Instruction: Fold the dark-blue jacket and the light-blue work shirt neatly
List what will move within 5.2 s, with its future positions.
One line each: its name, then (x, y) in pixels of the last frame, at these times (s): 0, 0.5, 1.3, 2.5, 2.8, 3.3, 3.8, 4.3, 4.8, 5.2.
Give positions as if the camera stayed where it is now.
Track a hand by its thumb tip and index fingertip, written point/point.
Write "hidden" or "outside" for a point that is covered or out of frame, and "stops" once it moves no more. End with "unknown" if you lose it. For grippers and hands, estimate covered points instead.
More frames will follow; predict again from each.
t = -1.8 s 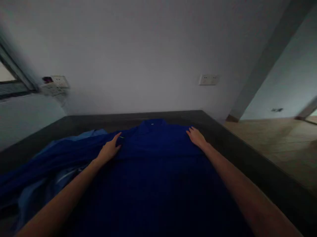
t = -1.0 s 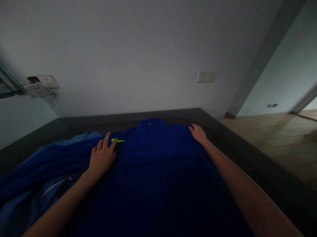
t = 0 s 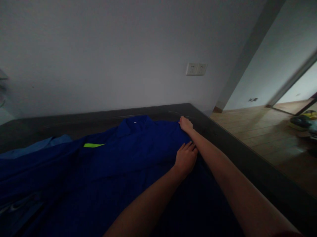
dark-blue jacket: (136, 170) (135, 173) (142, 183) (139, 178) (138, 173) (135, 170) (135, 171) (135, 171) (137, 173) (141, 184)
left hand: (196, 152)/(200, 149) (200, 159)/(207, 158) (211, 157)/(210, 157) (202, 160)/(198, 145) (203, 162)/(196, 148) (209, 164)/(202, 150) (196, 154)/(191, 143) (209, 165)/(206, 154) (211, 165)/(209, 151) (155, 150)/(161, 144)
right hand: (179, 122)/(180, 122) (194, 129)/(193, 130) outside/(274, 236) (240, 179)/(228, 174) (187, 129)/(188, 131) (181, 127)/(181, 126) (179, 122)/(178, 120) (171, 129)/(175, 124) (183, 121)/(180, 119) (187, 130)/(181, 122)

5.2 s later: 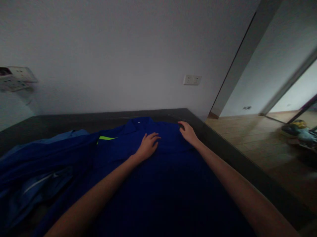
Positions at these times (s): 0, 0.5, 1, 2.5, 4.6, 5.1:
dark-blue jacket: (144, 169) (141, 166) (142, 165) (140, 180) (136, 163) (139, 160)
left hand: (156, 142)/(160, 139) (119, 148)/(119, 140) (119, 148)/(119, 140) (177, 193)/(185, 180) unknown
right hand: (181, 128)/(177, 122) (175, 138)/(174, 132) (174, 138)/(174, 132) outside (96, 157)/(98, 150) (91, 160)/(94, 152)

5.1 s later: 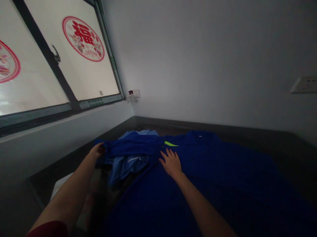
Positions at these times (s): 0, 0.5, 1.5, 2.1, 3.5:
dark-blue jacket: (199, 181) (200, 186) (201, 189) (201, 190) (202, 195)
right hand: (160, 158)/(161, 151) (159, 159)/(161, 151) (225, 160)/(221, 161) (248, 164)/(245, 165) (268, 184)/(269, 179)

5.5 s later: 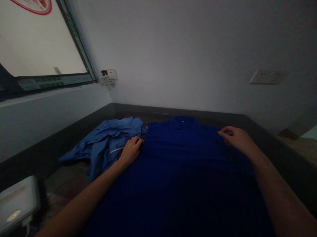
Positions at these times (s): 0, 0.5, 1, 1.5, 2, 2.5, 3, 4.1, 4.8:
dark-blue jacket: (182, 170) (176, 164) (174, 161) (173, 158) (173, 159) (173, 158) (174, 159) (175, 159) (176, 164)
left hand: (137, 148)/(144, 143) (138, 147)/(139, 143) (136, 146)/(139, 141) (135, 149)/(139, 149) (140, 146)/(143, 149) (139, 148)/(142, 151) (150, 155)/(158, 149) (154, 154)/(154, 153) (151, 154)/(153, 143)
right hand: (219, 132)/(220, 135) (148, 121)/(154, 121) (148, 124)/(153, 122) (151, 120)/(153, 120) (149, 120)/(150, 119) (149, 122)/(148, 121) (151, 119)/(150, 120) (152, 120)/(153, 119) (144, 127)/(147, 122)

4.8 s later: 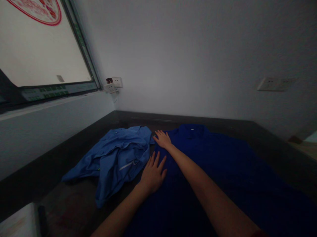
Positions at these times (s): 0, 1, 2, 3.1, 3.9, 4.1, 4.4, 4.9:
dark-blue jacket: (192, 179) (198, 183) (201, 185) (206, 197) (206, 204) (204, 202) (194, 189) (195, 189)
left hand: (166, 169)/(166, 156) (173, 142)/(170, 136) (168, 140)/(166, 134) (177, 159)/(177, 152) outside outside outside outside
right hand: (153, 137)/(155, 132) (267, 177)/(261, 169) (251, 181)/(245, 167) (245, 182)/(233, 169) (179, 164)/(175, 162) (164, 151)/(162, 148) (153, 149)/(158, 143) (151, 148)/(154, 144)

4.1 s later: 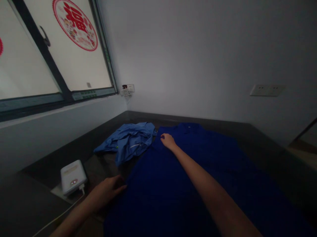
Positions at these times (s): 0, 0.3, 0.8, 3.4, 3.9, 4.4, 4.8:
dark-blue jacket: (187, 172) (184, 169) (185, 169) (223, 184) (225, 185) (220, 178) (195, 166)
left hand: (126, 185)/(125, 184) (129, 191)/(129, 187) (133, 198)/(137, 190) unknown
right hand: (162, 139)/(161, 137) (154, 137)/(159, 134) (154, 137)/(156, 135) (239, 151)/(237, 146) (250, 168)/(252, 159) (252, 165)/(246, 160) (226, 157)/(222, 151)

